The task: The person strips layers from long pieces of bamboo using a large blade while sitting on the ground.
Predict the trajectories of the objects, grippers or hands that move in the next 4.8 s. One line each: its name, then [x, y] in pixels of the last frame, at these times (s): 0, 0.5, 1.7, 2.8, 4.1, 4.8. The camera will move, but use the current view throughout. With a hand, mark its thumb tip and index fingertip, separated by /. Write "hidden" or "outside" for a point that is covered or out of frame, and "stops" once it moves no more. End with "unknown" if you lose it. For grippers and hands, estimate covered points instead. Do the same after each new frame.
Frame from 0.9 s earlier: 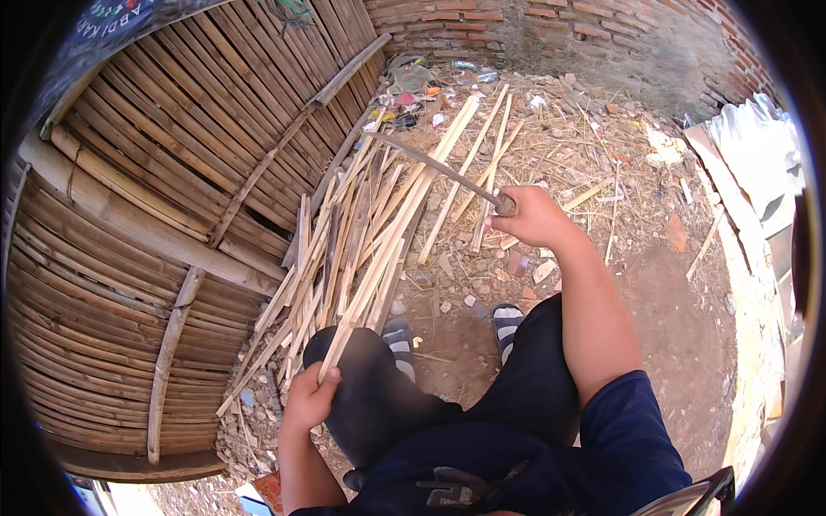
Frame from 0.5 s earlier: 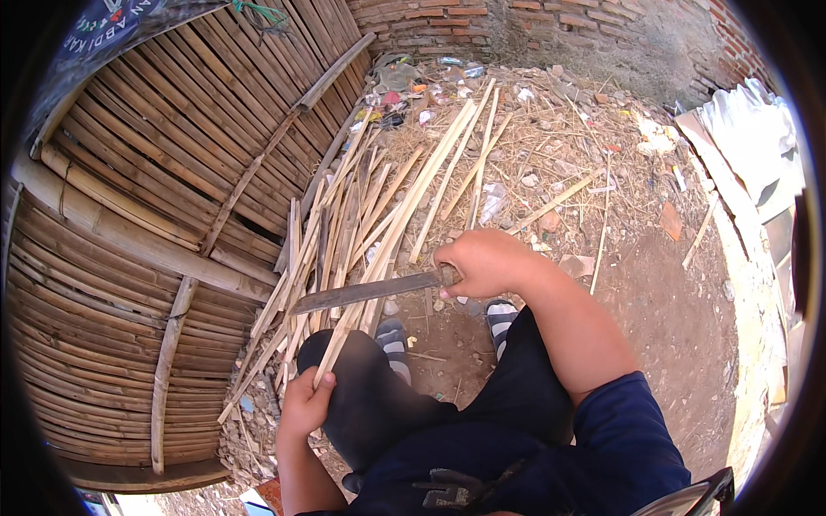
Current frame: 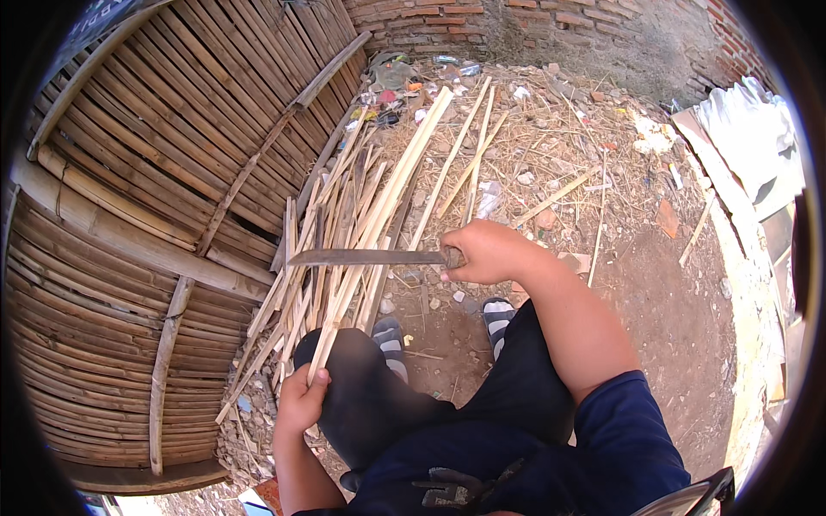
long machete blade: [379, 257] [388, 221] [377, 259] [439, 155] [429, 165] [401, 194]
long pale bamboo strip: [370, 230] [368, 227] [377, 229] [389, 233] [383, 235] [390, 234]
right hand: [450, 279]/[456, 253] [447, 255]/[459, 235] [445, 279]/[450, 251] [477, 209]/[491, 195] [477, 222]/[485, 203] [461, 241]/[468, 223]

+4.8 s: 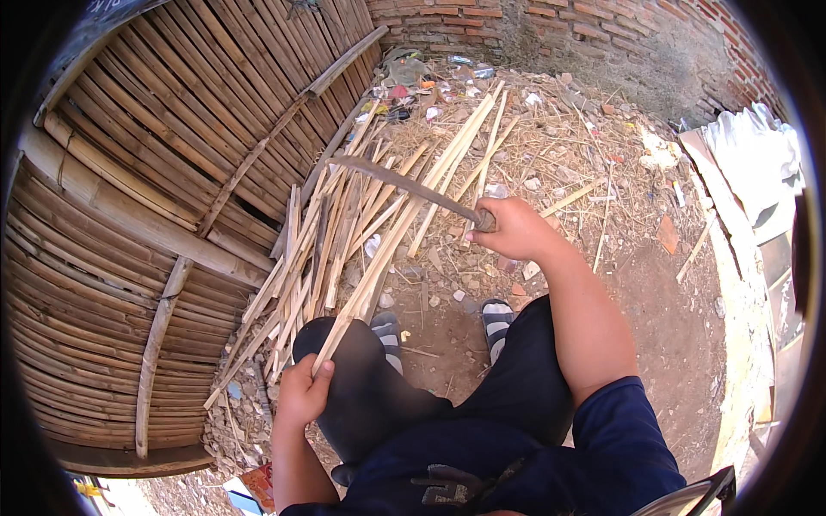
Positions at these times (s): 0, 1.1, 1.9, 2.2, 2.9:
long machete blade: [416, 188] [455, 143] [411, 192] [387, 237] [432, 160]
long pale bamboo strip: [400, 227] [403, 227] [389, 228] stops
right hand: [472, 240]/[479, 222] [486, 207]/[499, 194] [462, 245]/[475, 225] [457, 263]/[464, 239] [477, 222]/[490, 209]

